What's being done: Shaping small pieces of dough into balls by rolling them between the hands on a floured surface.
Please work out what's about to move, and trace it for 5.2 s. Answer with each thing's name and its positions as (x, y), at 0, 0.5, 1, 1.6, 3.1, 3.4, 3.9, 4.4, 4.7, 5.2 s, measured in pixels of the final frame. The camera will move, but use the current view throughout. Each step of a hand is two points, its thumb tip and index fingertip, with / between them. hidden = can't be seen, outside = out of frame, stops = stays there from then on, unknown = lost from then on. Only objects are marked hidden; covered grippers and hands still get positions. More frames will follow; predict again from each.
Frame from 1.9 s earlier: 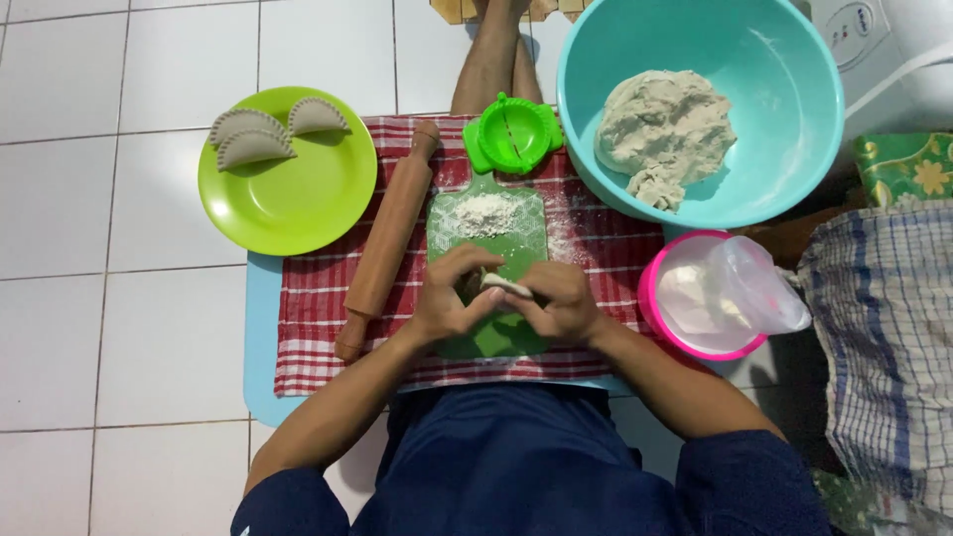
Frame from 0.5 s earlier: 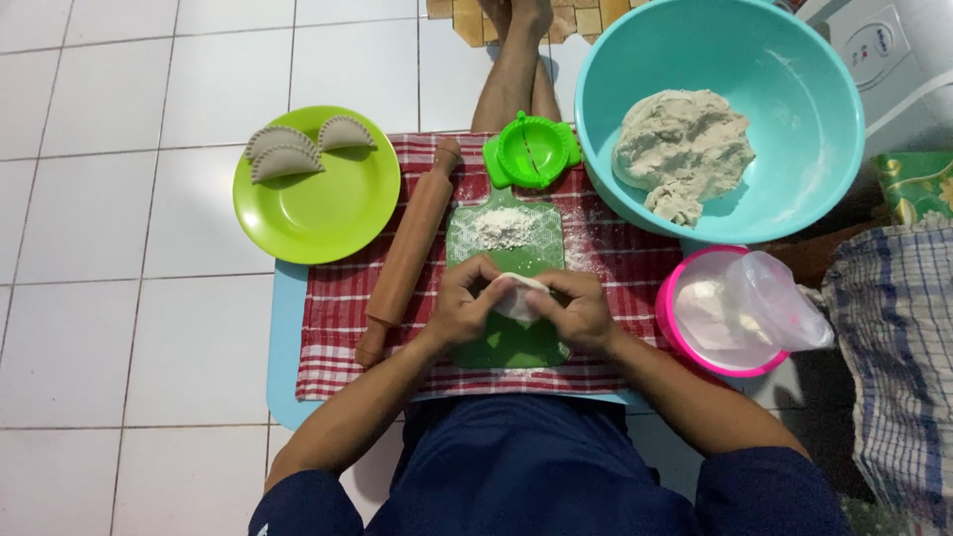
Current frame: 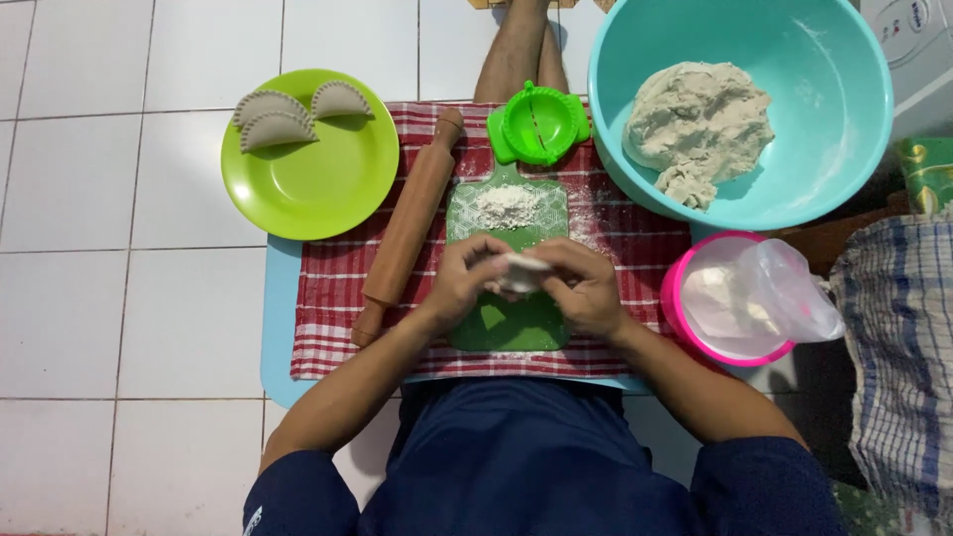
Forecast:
small piece of white dough: (524, 271) (522, 262) (525, 267) (530, 259) (504, 261) (500, 270) (504, 279) (518, 283) stops
left hand: (513, 257)/(517, 254) (520, 273)/(515, 241) (523, 272)/(520, 252) (526, 275)/(522, 246) (512, 268)/(522, 241) (522, 282)/(520, 256) (529, 297)/(526, 247) (536, 304)/(541, 243) (538, 302)/(540, 249) (536, 299)/(539, 263)
right hand: (534, 274)/(526, 254) (536, 261)/(526, 241) (535, 268)/(530, 252) (530, 262)/(540, 244) (525, 297)/(527, 249) (508, 306)/(515, 263) (504, 301)/(512, 262) (520, 285)/(520, 271) (514, 297)/(514, 267) (512, 296)/(517, 268)

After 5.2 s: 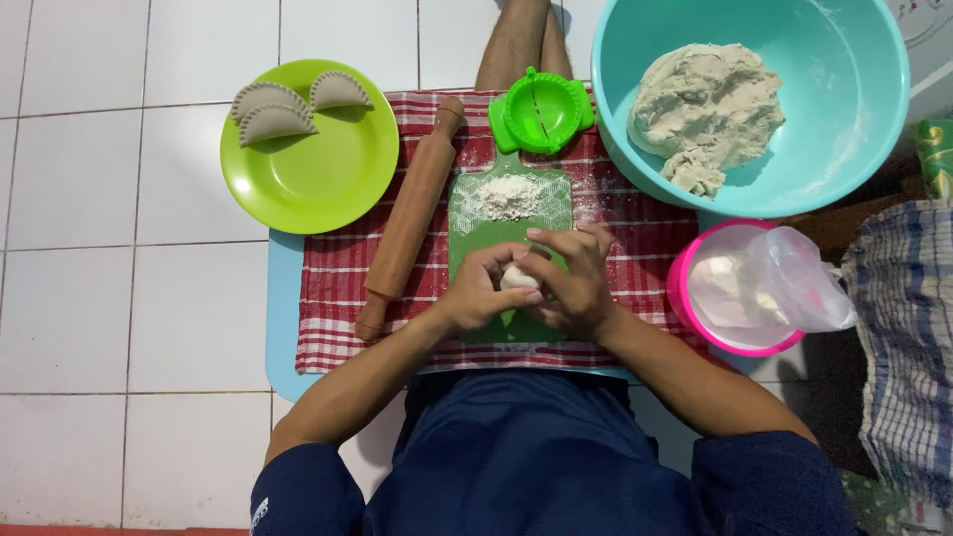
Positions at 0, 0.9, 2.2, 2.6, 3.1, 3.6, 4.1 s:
small piece of white dough: (518, 278) (511, 278) (522, 275) (534, 291) (527, 287) (527, 283) (520, 280)

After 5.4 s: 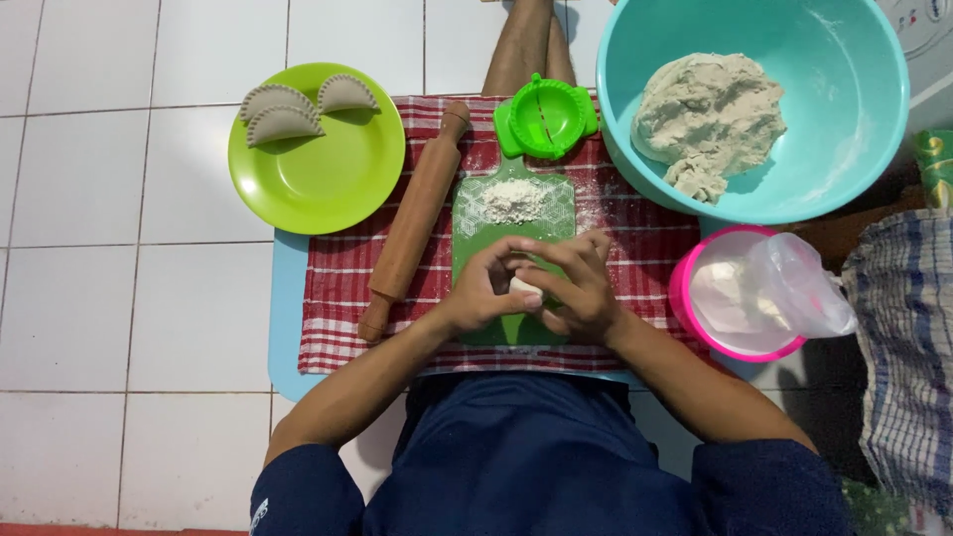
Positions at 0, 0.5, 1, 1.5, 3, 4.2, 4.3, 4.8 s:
left hand: (539, 302)/(541, 245) (537, 303)/(547, 248) (540, 302)/(547, 241) (541, 306)/(544, 258) (537, 290)/(546, 297) (531, 304)/(543, 254) (539, 290)/(542, 259) (533, 283)/(535, 258)
right hand: (523, 293)/(518, 276) (528, 301)/(525, 285) (530, 289)/(518, 280) (528, 291)/(521, 279) (512, 299)/(520, 281) (520, 292)/(514, 268) (529, 282)/(524, 258) (515, 293)/(523, 267)

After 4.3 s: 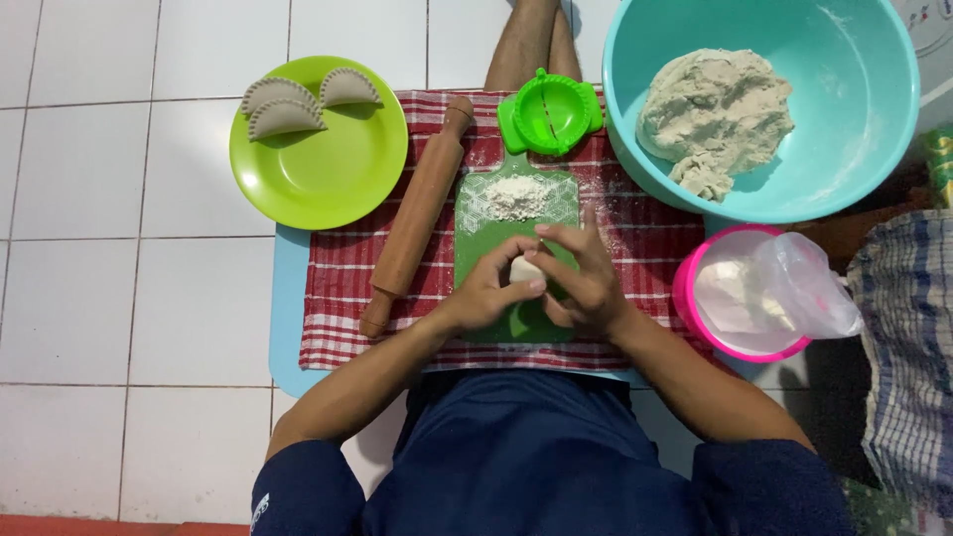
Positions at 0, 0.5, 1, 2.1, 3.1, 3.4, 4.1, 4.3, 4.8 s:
small piece of white dough: (526, 272) (538, 279) (538, 296) (526, 273) (520, 290) (516, 283) (502, 284) (500, 280) (518, 287)
left hand: (542, 287)/(546, 256) (537, 280)/(539, 255) (537, 294)/(544, 282) (536, 281)/(532, 259) (538, 304)/(541, 295) (537, 290)/(539, 286) (523, 273)/(524, 282) (531, 275)/(518, 278) (506, 259)/(539, 252)
right hand: (532, 279)/(528, 255) (519, 290)/(527, 264) (519, 295)/(521, 275) (514, 288)/(525, 253) (524, 301)/(510, 272) (523, 292)/(515, 265) (500, 304)/(509, 279) (500, 306)/(512, 286) (521, 294)/(515, 272)

